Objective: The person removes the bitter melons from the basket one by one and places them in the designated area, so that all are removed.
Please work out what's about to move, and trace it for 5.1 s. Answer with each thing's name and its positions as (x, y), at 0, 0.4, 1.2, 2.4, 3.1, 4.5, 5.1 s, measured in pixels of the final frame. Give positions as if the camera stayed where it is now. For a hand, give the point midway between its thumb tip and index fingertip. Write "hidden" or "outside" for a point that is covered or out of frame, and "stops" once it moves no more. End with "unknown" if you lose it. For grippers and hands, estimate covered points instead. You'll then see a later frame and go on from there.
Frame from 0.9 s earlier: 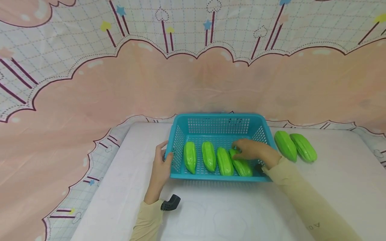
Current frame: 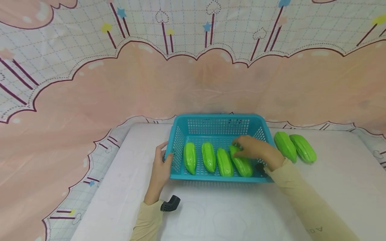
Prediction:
green bitter melon: (241, 161) (244, 160) (250, 157) (265, 151) (272, 147) (287, 145) (288, 147)
right hand: (228, 151) (230, 149) (238, 146) (255, 139) (261, 132) (278, 132) (279, 134)

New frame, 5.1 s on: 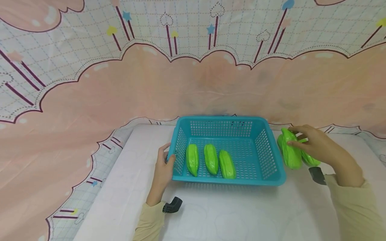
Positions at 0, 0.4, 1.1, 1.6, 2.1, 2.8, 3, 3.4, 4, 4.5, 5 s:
green bitter melon: (291, 149) (289, 151) (286, 152) stops
right hand: (282, 136) (279, 139) (275, 142) (273, 141) (271, 141) (272, 141) (272, 141) (271, 139) (273, 136) (271, 133) (264, 134)

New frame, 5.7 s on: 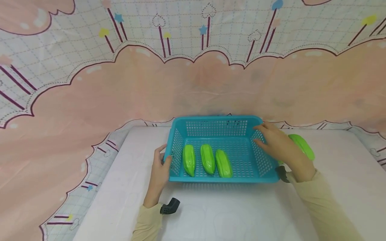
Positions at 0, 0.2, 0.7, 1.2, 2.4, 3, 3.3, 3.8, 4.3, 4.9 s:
right hand: (250, 135) (247, 135) (237, 138) (230, 140) (219, 147) (215, 149) (213, 151) (212, 155) stops

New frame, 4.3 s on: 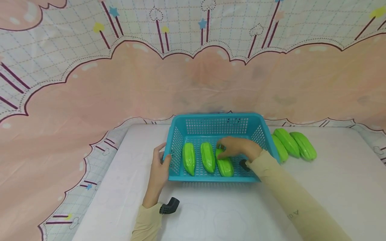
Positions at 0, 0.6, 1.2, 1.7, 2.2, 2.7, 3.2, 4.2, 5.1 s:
green bitter melon: (225, 163) (226, 163) (229, 161) (231, 159) (235, 157) (242, 156) (249, 155) (267, 154) (276, 156)
right hand: (213, 153) (213, 153) (215, 151) (218, 147) (223, 146) (229, 145) (237, 144) (257, 142) (267, 142)

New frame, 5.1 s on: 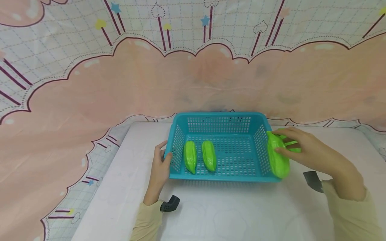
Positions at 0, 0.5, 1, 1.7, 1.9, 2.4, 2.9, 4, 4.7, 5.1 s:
green bitter melon: (278, 156) (288, 159) (296, 163) (304, 176) (304, 178) (305, 180) (304, 180) (302, 177) (296, 176) (296, 176)
right hand: (269, 142) (279, 144) (287, 148) (294, 162) (294, 163) (293, 166) (293, 166) (291, 163) (292, 158) (288, 153)

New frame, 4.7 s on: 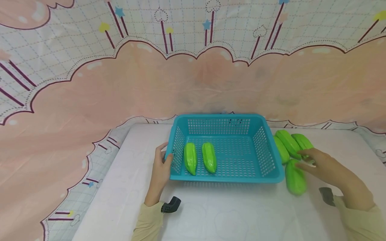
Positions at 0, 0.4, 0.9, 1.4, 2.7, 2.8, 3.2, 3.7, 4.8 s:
right hand: (291, 159) (287, 154) (282, 148) (269, 142) (235, 138) (234, 138) (226, 139) (219, 141) (211, 145)

